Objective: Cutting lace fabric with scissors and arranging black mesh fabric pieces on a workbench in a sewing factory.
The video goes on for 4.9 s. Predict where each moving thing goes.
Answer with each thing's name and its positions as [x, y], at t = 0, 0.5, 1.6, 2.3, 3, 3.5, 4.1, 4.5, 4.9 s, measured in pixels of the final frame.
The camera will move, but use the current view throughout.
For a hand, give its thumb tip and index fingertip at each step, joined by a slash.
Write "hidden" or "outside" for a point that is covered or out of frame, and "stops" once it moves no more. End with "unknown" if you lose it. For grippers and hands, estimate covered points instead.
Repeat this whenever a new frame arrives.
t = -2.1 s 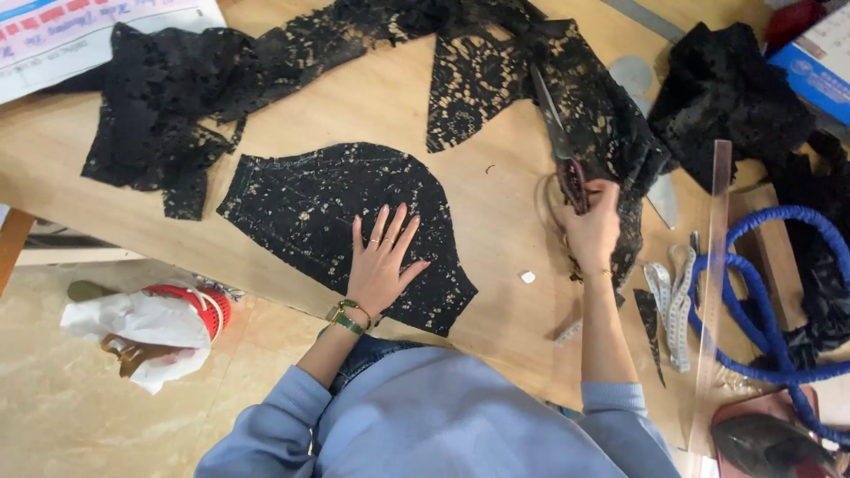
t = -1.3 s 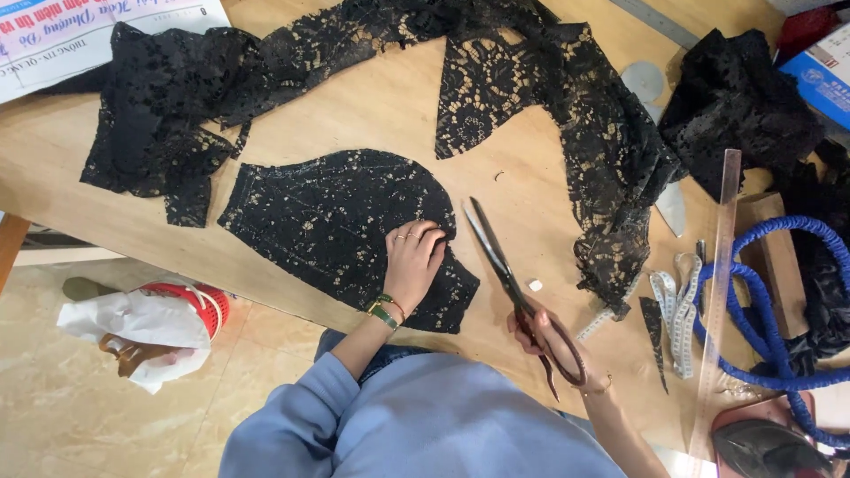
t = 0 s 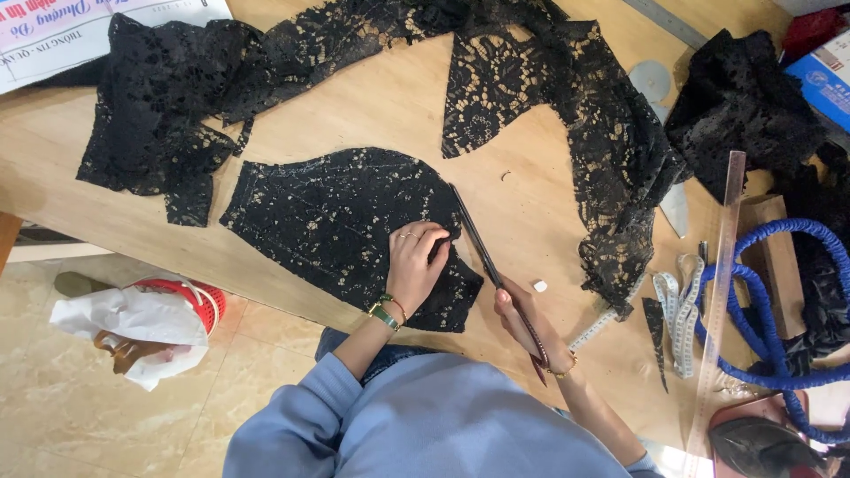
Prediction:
large tailor's scissors: [502, 285] [513, 254] [513, 221] [516, 216] [565, 195] [589, 213] [596, 219] stops
black lace sleeve piece: [349, 231] [350, 232] [351, 232] [352, 232] [405, 243] [414, 240] [405, 241] [390, 229] [391, 221]
left hand: [445, 244]/[447, 237] [445, 244]/[445, 241] [445, 244]/[446, 240] [446, 244]/[447, 240] [488, 245]/[484, 231] [405, 258]/[396, 224] [386, 254]/[395, 219] [368, 210]/[378, 177] [421, 270]/[407, 219]
right hand: [503, 289]/[484, 276] [516, 252]/[491, 271] [513, 220]/[493, 228] [510, 221]/[496, 208] [566, 220]/[578, 179] [584, 244]/[606, 211] [581, 261]/[609, 236] [590, 265]/[619, 236] [585, 262]/[611, 226]

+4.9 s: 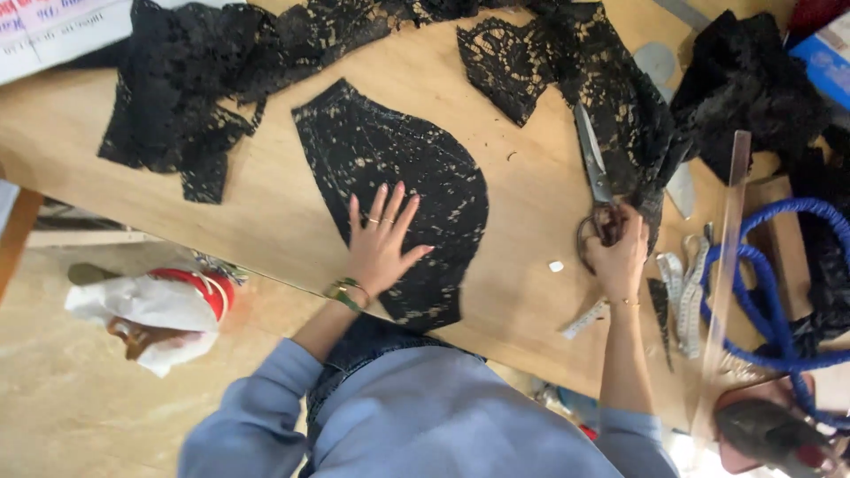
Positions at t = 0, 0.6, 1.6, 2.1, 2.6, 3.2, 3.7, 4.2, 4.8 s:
large tailor's scissors: [602, 199] [658, 225] [514, 212] [508, 222] [511, 218] [511, 203] [519, 192] [535, 175] [583, 158]
black lace sleeve piece: [402, 199] [379, 188] [380, 187] [379, 184] [379, 185] [381, 185] [382, 184] [384, 186] [387, 190]
left hand: [431, 248]/[418, 197] [467, 233]/[460, 216] [456, 221]/[461, 214] [457, 218]/[460, 213] [456, 220]/[459, 212] [456, 220]/[461, 214] [458, 221]/[462, 214] [473, 228]/[466, 215] [437, 222]/[429, 185]
right hand: [594, 241]/[620, 205] [628, 266]/[642, 245] [529, 210]/[506, 235] [510, 218]/[491, 240] [516, 216]/[496, 232] [515, 201]/[508, 224] [520, 190]/[501, 198] [512, 195]/[532, 175] [582, 196]/[600, 170]

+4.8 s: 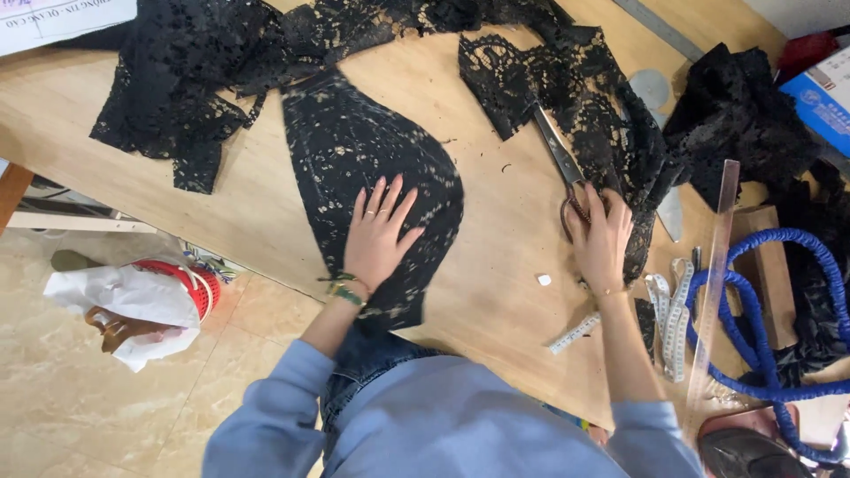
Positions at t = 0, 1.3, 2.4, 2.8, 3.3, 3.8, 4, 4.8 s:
black lace sleeve piece: [375, 193] [425, 245] [418, 238] [418, 238] [417, 238] [408, 239] [405, 244] [402, 237]
white tailor's chalk: [543, 279] [544, 281] [533, 260] [514, 249] [505, 246] [445, 195] [430, 156] [421, 155]
left hand: [423, 228]/[417, 190] [418, 178]/[411, 153] [418, 164]/[410, 157] [418, 164]/[408, 159] [414, 164]/[408, 163] [407, 170]/[414, 172] stops
right hand: [569, 212]/[587, 187] [541, 285]/[552, 280] [530, 263]/[539, 262] [511, 253]/[517, 254] [502, 250]/[508, 249] [446, 204]/[451, 195] [432, 163]/[437, 155] [424, 169]/[427, 164]

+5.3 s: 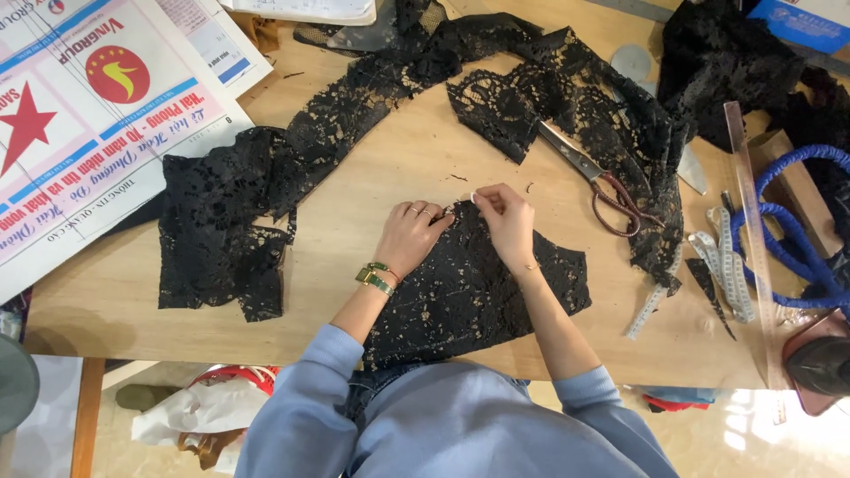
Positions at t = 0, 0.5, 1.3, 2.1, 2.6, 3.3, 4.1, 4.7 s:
black lace sleeve piece: [461, 285] [464, 285] [476, 293] [470, 296] [476, 284] [511, 274] [518, 272] [494, 275]
white tailor's chalk: [473, 198] [479, 222] [408, 285] [478, 260] [520, 244] [514, 255] [613, 291] [654, 298]
left hand: [441, 221]/[447, 219] [413, 227]/[413, 212] [435, 319]/[401, 289] [435, 320]/[402, 302] [425, 312]/[414, 314] [484, 291]/[477, 265] [476, 281]/[464, 249] [463, 270]/[445, 251]
right hand: [476, 197]/[477, 193] [480, 228]/[480, 217] [406, 284]/[406, 285] [416, 252]/[413, 255] [522, 245]/[521, 240] [513, 256]/[514, 251] [616, 290]/[620, 284] [644, 295]/[657, 285]

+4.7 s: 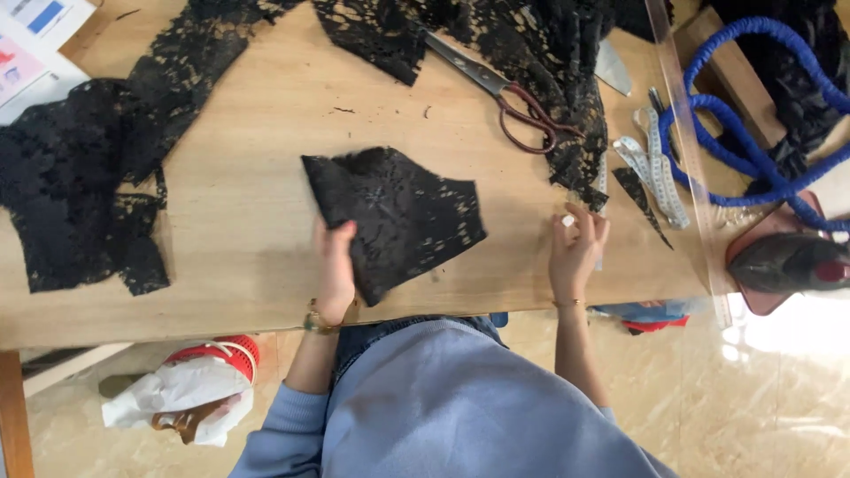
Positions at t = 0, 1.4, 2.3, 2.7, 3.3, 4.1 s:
black lace sleeve piece: [394, 219] [151, 245] [366, 218] [309, 216] [266, 119] outside
long black lace remnant: [478, 20] [478, 20] outside outside outside outside
left hand: [354, 217]/[340, 200] outside/[12, 212] [313, 193]/[335, 169] [243, 193]/[252, 179] [231, 26]/[207, 26] [489, 122]/[505, 85]
right hand: [558, 219]/[570, 206] [380, 255]/[357, 220] [468, 61]/[465, 31] outside [409, 55]/[404, 16] outside

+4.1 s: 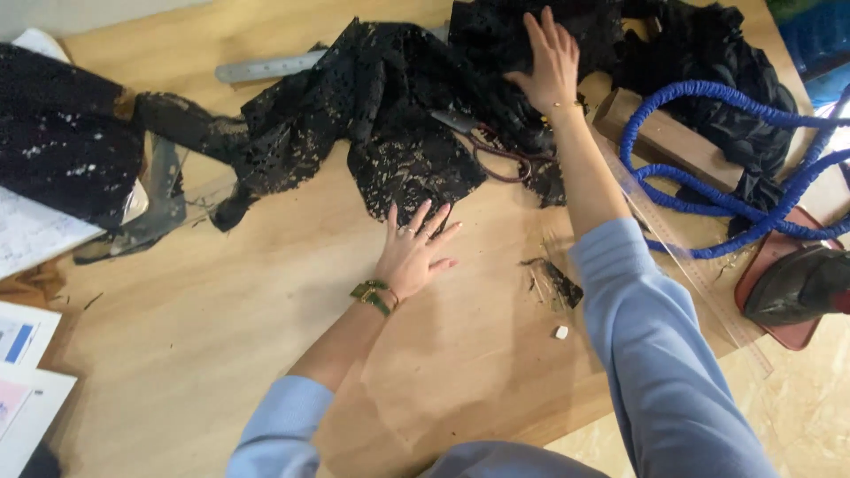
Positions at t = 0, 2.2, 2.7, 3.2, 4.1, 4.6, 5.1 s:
black lace bodice panel: [525, 46] hidden [32, 413] stops
plain black mesh fabric: [697, 60] [697, 60] [680, 47] [683, 36] [482, 265] [489, 258] [460, 267]
white measuring tape: hidden [634, 229] [615, 229] stops
right hand: [508, 69]/[528, 13] [579, 208]/[577, 195] [681, 70]/[697, 63] [771, 20]/[753, 36] [459, 372]/[441, 340] [486, 308]/[490, 273] [450, 285]/[451, 251]

